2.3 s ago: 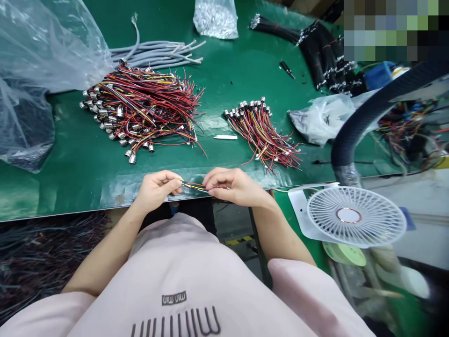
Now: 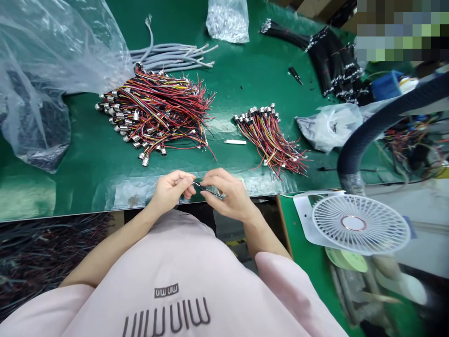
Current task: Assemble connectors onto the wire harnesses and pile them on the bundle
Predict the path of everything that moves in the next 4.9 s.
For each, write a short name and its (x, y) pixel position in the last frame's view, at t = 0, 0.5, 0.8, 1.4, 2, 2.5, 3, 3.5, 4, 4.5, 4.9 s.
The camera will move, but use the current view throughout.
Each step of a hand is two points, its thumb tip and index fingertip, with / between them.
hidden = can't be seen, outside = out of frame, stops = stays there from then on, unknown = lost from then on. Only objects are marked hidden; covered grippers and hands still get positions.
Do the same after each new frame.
red, yellow and black wire harness with metal connector: (200, 185) (206, 189) (208, 189) (206, 193) (210, 198) (206, 196) (203, 188) (203, 189) (202, 186) (206, 186) (287, 154)
left hand: (195, 177)/(194, 180) (195, 175)/(193, 181) (193, 174)/(193, 178) (194, 176)/(192, 181) (194, 177)/(193, 179) (192, 175)/(192, 176) (192, 176)/(191, 174) (190, 173)/(190, 173) (192, 175)/(190, 174) (190, 174)/(187, 171) (192, 176)/(191, 169)
right hand: (205, 189)/(200, 188) (199, 182)/(197, 190) (202, 186)/(201, 186) (200, 184)/(199, 191) (205, 185)/(204, 186) (205, 187)/(201, 190) (199, 182)/(197, 190) (206, 184)/(198, 188) (200, 182)/(197, 187) (199, 189)/(192, 180) (299, 154)/(284, 162)

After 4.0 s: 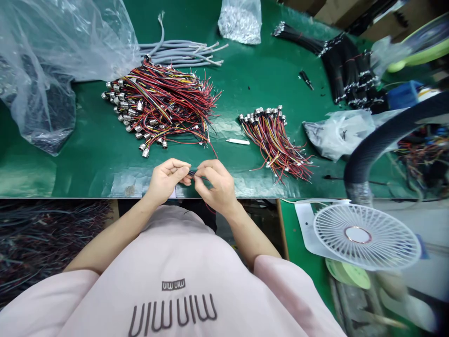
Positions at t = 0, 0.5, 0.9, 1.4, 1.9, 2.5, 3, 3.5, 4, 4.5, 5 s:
red, yellow and black wire harness with metal connector: (199, 180) (203, 180) (289, 154) (285, 139) hidden hidden hidden hidden hidden hidden hidden
red, yellow and black wire harness with metal connector: (183, 141) (183, 141) (183, 141) (183, 141) (176, 140) (188, 180) (205, 186) (209, 180) (219, 168) (219, 174) (225, 171)
left hand: (190, 167)/(189, 167) (188, 166)/(186, 164) (190, 169)/(191, 163) (189, 167)/(192, 164) (187, 185)/(188, 182) (177, 166)/(181, 171) (192, 171)/(192, 172) (217, 191)/(222, 182) (209, 183)/(215, 182) (235, 177)/(225, 182) (218, 174)/(209, 183)
right hand: (198, 175)/(194, 181) (196, 182)/(190, 174) (301, 153)/(286, 162) (288, 135)/(287, 137) (160, 133)/(159, 134) (197, 184)/(199, 182) (222, 197)/(216, 183) (214, 186)/(209, 185) (256, 157)/(230, 164) (235, 164)/(227, 169) (250, 154)/(241, 158)

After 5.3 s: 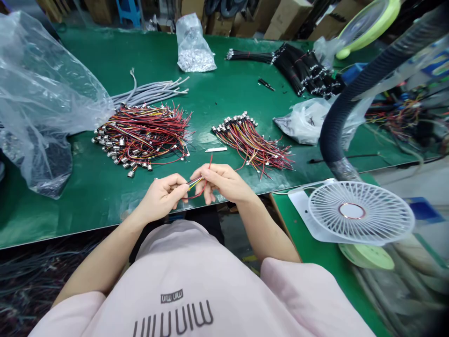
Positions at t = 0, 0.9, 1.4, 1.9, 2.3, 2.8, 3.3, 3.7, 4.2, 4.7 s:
red, yellow and black wire harness with metal connector: (192, 184) (191, 198) (188, 199) (183, 198) (179, 197) (185, 195) (185, 198) (187, 196) (194, 203) (191, 205)
left hand: (188, 186)/(185, 194) (188, 199)/(186, 206) (182, 200)/(181, 197) (180, 200)/(182, 196) (176, 195)/(178, 195) (175, 194)/(175, 191) stops
right hand: (201, 169)/(194, 179) (190, 207)/(196, 207) (194, 203)/(201, 211) (185, 196)/(193, 209) (184, 196)/(186, 201) (183, 199)/(186, 196) (188, 196)/(190, 199) (189, 192)/(185, 195) (187, 194)/(188, 202) (192, 194)/(186, 201)

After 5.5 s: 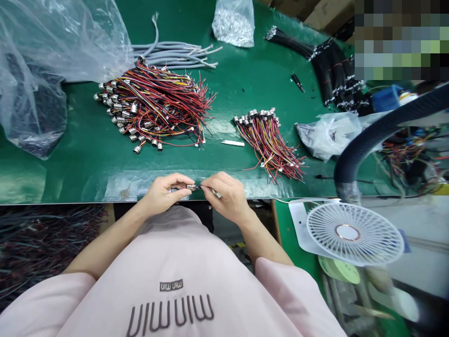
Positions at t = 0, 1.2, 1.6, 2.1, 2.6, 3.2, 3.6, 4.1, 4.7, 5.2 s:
left hand: (191, 191)/(194, 185) (190, 182)/(188, 182) (189, 183)/(188, 183) (190, 184)/(188, 182) (188, 180)/(187, 180) (189, 181)/(187, 180) (188, 180)/(185, 179) (189, 181)/(185, 178) (189, 181)/(184, 178) (193, 186)/(185, 180)
right hand: (205, 186)/(201, 190) (207, 187)/(198, 193) (199, 189)/(195, 195) (203, 189)/(198, 193) (198, 191)/(196, 194) (200, 189)/(197, 192) (197, 186)/(195, 189) stops

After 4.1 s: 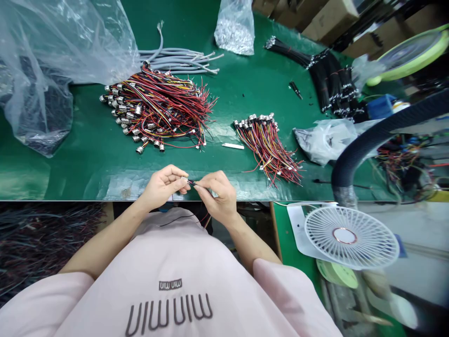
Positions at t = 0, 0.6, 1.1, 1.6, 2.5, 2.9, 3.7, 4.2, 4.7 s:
red, yellow and black wire harness with metal connector: (202, 188) (202, 187) (201, 189) (206, 196) (200, 191) (199, 194) (193, 185) stops
left hand: (191, 180)/(186, 178) (191, 181)/(186, 178) (194, 186)/(187, 180) (192, 180)/(185, 182) (193, 181)/(184, 185) (187, 177)/(186, 173) (179, 172)/(178, 170) (186, 178)/(181, 175) (182, 174)/(178, 175)
right hand: (197, 185)/(195, 188) (198, 184)/(195, 186) (196, 185)/(194, 188) (205, 184)/(199, 192) (195, 188)/(195, 193) (192, 182)/(195, 185) (198, 184)/(199, 189) (189, 183)/(189, 190) (187, 184)/(186, 190)

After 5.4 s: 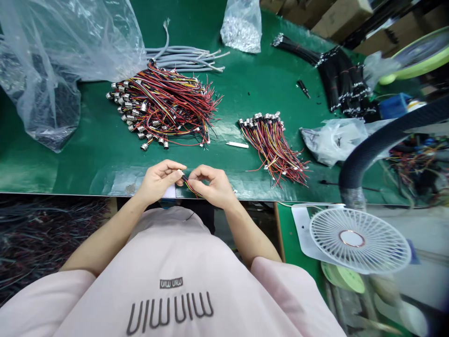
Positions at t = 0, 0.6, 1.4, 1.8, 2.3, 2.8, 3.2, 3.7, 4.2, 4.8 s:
red, yellow and black wire harness with metal connector: (196, 190) (199, 191) (293, 173) (293, 146) hidden hidden hidden hidden hidden hidden
red, yellow and black wire harness with metal connector: hidden hidden hidden hidden (170, 106) (164, 89) (194, 166) (194, 165) (204, 188) (197, 194)
red, yellow and black wire harness with metal connector: hidden hidden hidden hidden hidden (160, 85) (191, 165) (200, 165) stops
left hand: (185, 173)/(184, 169) (183, 171)/(184, 167) (179, 169)/(182, 160) (181, 169)/(183, 164) (184, 172)/(186, 169) (176, 170)/(182, 164) (165, 181)/(168, 178) (175, 170)/(172, 169) (184, 197)/(186, 179) (217, 189)/(214, 193)
right hand: (190, 181)/(191, 185) (186, 177)/(192, 179) (289, 173)/(276, 181) (287, 132)/(287, 136) (159, 105)/(164, 105) (167, 99)/(167, 104) (201, 168)/(196, 165) (191, 205)/(179, 196) (228, 180)/(214, 183) (227, 179)/(220, 181)

